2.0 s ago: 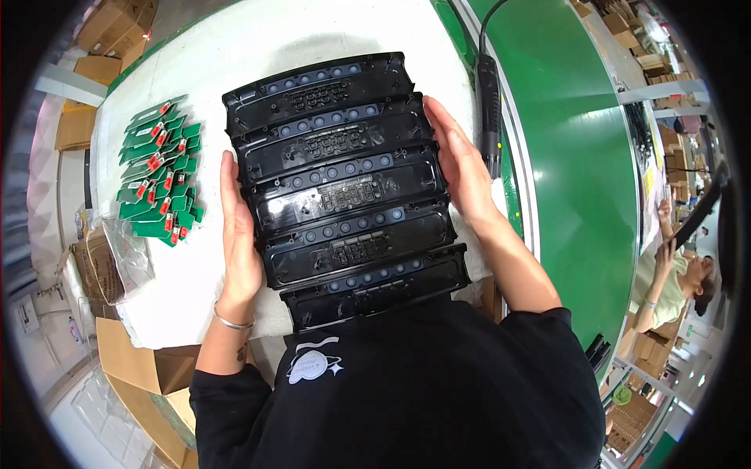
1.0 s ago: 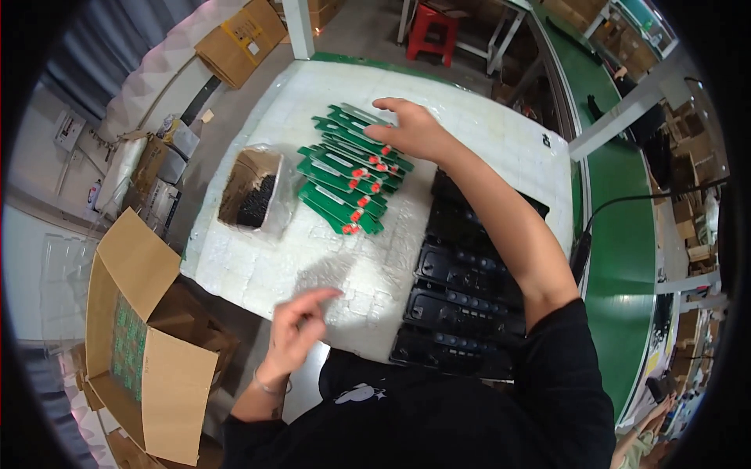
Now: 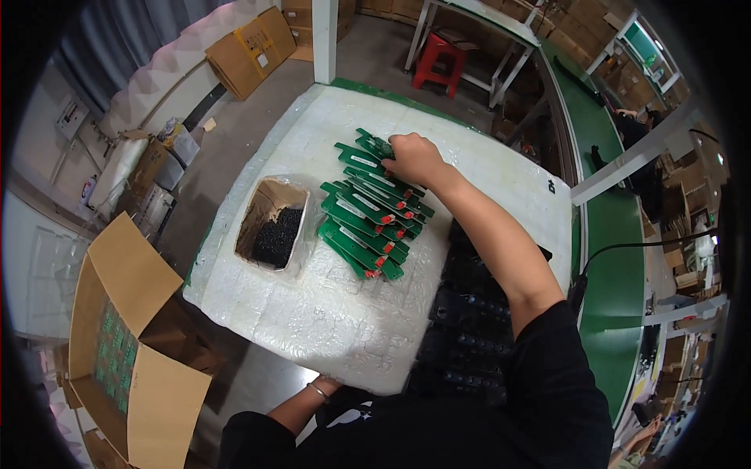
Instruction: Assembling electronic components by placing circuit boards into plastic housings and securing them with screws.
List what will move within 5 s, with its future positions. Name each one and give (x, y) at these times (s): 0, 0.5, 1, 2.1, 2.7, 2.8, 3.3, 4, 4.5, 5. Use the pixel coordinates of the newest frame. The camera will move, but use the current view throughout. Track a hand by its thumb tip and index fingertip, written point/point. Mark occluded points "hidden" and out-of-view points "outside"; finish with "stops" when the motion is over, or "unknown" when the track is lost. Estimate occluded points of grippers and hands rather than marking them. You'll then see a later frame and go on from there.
green circuit board: hidden hidden hidden hidden (462, 256) (460, 254) (459, 260) (461, 260) (518, 265) (493, 277)
green circuit board: hidden hidden hidden hidden (464, 273) (464, 270) (468, 280) (468, 282) (461, 246) (453, 242)
green circuit board: (378, 147) (388, 131) (396, 136) (498, 280) hidden hidden hidden hidden (450, 213) (435, 213)
left hand: (367, 357)/(366, 342) (362, 380)/(362, 363) (361, 409)/(361, 383) (496, 285)/(502, 245) (480, 269)/(472, 230) (479, 268)/(472, 229) (478, 272)/(473, 234) (485, 277)/(471, 232) (473, 239)/(457, 199) (460, 229)/(445, 200)
right hand: (388, 163)/(395, 150) (404, 145)/(401, 135) (406, 141)/(407, 125) (511, 279)/(515, 258) (521, 263)/(521, 242) (515, 262)/(515, 243) (521, 263)/(521, 250) (513, 277)/(516, 260) (530, 290)/(536, 269) (509, 300)/(513, 279)

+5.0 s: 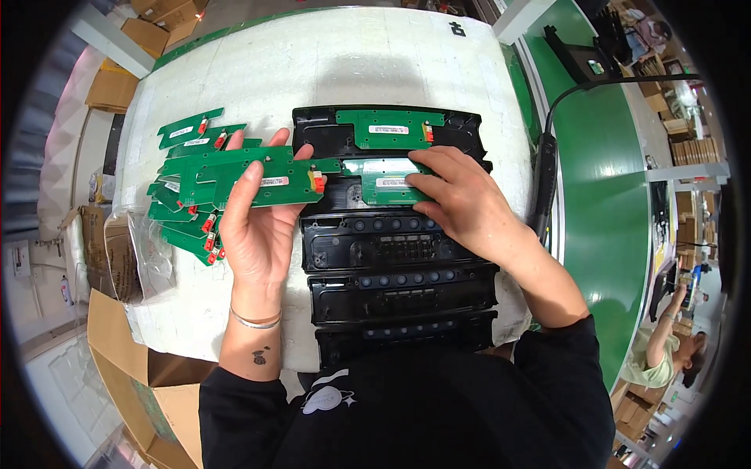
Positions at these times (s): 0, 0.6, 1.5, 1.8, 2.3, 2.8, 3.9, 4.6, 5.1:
green circuit board: (268, 182) (274, 185) (416, 250) (411, 238) (397, 233) stops
green circuit board: (223, 162) (235, 159) (239, 172) (242, 177) (247, 175) hidden (342, 207) (405, 291) (405, 290)
left hand: (254, 164)/(248, 127) (260, 165)/(259, 128) (251, 160)/(276, 124) (265, 164)/(283, 129) (269, 163)/(291, 131) unknown
right hand: (427, 208)/(418, 178) (444, 196)/(438, 177) (441, 281)/(436, 244) (437, 271)/(434, 236) (426, 265)/(419, 230) (445, 253)/(440, 232) (405, 261)/(408, 222) (450, 314)/(448, 290) (453, 306)/(452, 288)

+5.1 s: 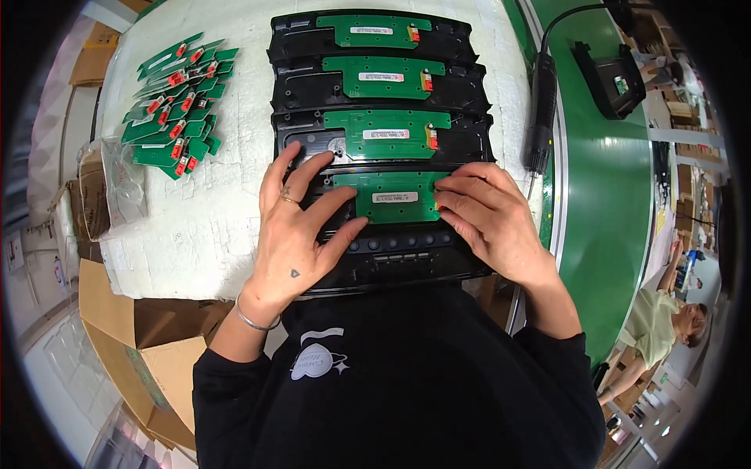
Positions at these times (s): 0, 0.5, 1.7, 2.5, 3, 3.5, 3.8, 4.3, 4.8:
green circuit board: hidden hidden (401, 263) (393, 261) (404, 268) (422, 282) (454, 293) (450, 305) (441, 284)
left hand: (354, 223)/(347, 195) (289, 156)/(277, 117) (270, 144)/(270, 128) (363, 284)/(359, 261) (366, 287)/(358, 254) (355, 281)/(355, 256) (375, 285)/(373, 251) (380, 286)/(397, 247) (366, 284)/(382, 241)
right hand: (450, 220)/(447, 196) (308, 79)/(299, 53) (424, 281)/(412, 251) (438, 273)/(433, 254) (454, 280)/(452, 260) (472, 293)/(473, 275) (499, 303)/(502, 278) (494, 312)/(496, 288) (485, 301)/(490, 278)

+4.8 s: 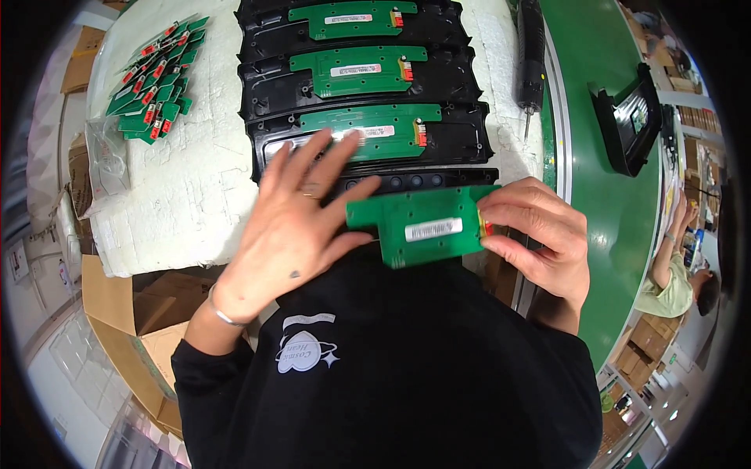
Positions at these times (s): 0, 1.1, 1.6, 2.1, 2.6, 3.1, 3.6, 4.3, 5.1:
green circuit board: (431, 227) (380, 205) (380, 207) (375, 197) (377, 205) stops
black electric screwdriver: (530, 56) (530, 56) (530, 56) (530, 56) (530, 56) (530, 59) (617, 57) hidden hidden
handful of small black screws: hidden hidden hidden hidden hidden hidden (80, 184) (295, 59) (303, 41)
left hand: (347, 235)/(360, 182) (342, 236)/(341, 208) (342, 237)/(342, 210) (337, 231)/(338, 202) (86, 163)/(86, 155) (96, 153)/(101, 146) (70, 171)/(75, 159) (293, 24)/(315, 18) (302, 3)/(323, 3)
right hand: (487, 248)/(489, 217) (433, 218)/(425, 194) (433, 216)/(423, 201) (423, 212)/(418, 193) (547, 88)/(550, 69) (522, 52)/(549, 32) (613, 59)/(613, 12) unknown

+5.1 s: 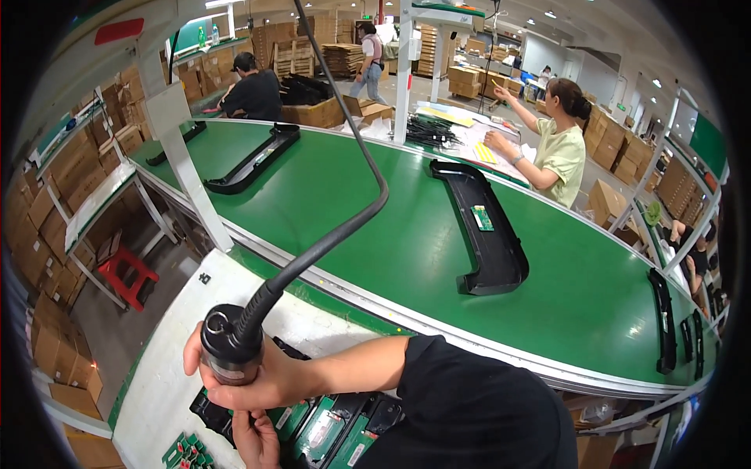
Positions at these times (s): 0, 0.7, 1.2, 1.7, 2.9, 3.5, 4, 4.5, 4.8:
black electric screwdriver: (232, 352) (249, 354) (246, 366) (206, 278) (150, 361) (171, 390) (183, 412) (170, 375) (161, 354)
handful of small black screws: (253, 420) hidden hidden (266, 411) (244, 444) hidden hidden (251, 438) (250, 439)
left hand: (230, 402)/(238, 395) (215, 409)/(224, 401) (218, 407)/(224, 396) (244, 395)/(259, 378) (232, 429)/(231, 415) (216, 438)/(217, 433) (241, 446)/(222, 430) (227, 429)/(237, 411) (234, 436)/(239, 424)
right hand: (216, 398)/(193, 367) (219, 398)/(199, 365) (218, 413)/(196, 384) (181, 300)/(174, 288) (157, 364)/(159, 350) (179, 425)/(151, 394) (193, 439)/(180, 423) (173, 408)/(152, 367) (163, 386)/(153, 366)

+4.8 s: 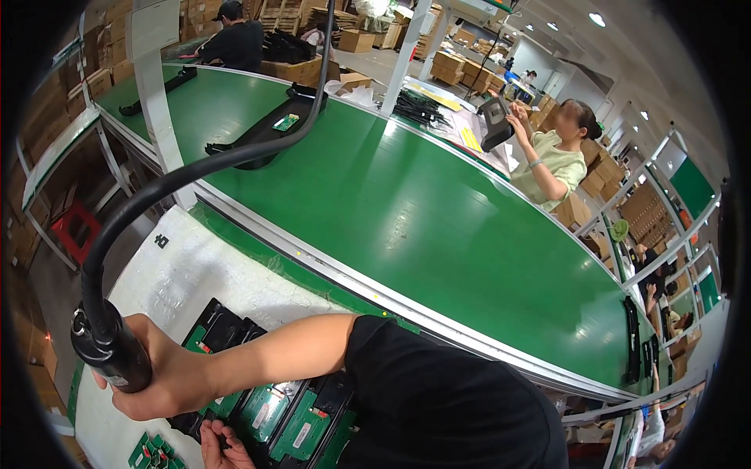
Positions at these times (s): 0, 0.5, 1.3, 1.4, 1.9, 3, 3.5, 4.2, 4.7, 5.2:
black electric screwdriver: (115, 354) (130, 300) (113, 321) (114, 325) (137, 441) (106, 356) (89, 371) (127, 398) (137, 374) (127, 349)
left hand: (205, 437)/(208, 422) (214, 430)/(211, 415) (209, 431)/(206, 418) (208, 430)/(205, 419) (189, 434)/(192, 424) (203, 427)/(212, 409) (199, 434)/(195, 419) (178, 438)/(180, 426) (186, 441)/(207, 414) (215, 426)/(225, 418)
right hand: (124, 402)/(107, 376) (128, 357)/(119, 360) (106, 340)/(113, 338) (106, 343)/(113, 341) (149, 451)/(105, 418) (102, 371)/(102, 368) (103, 400)/(98, 382) (142, 450)/(125, 429) (140, 431)/(118, 406) (120, 370)/(114, 359)

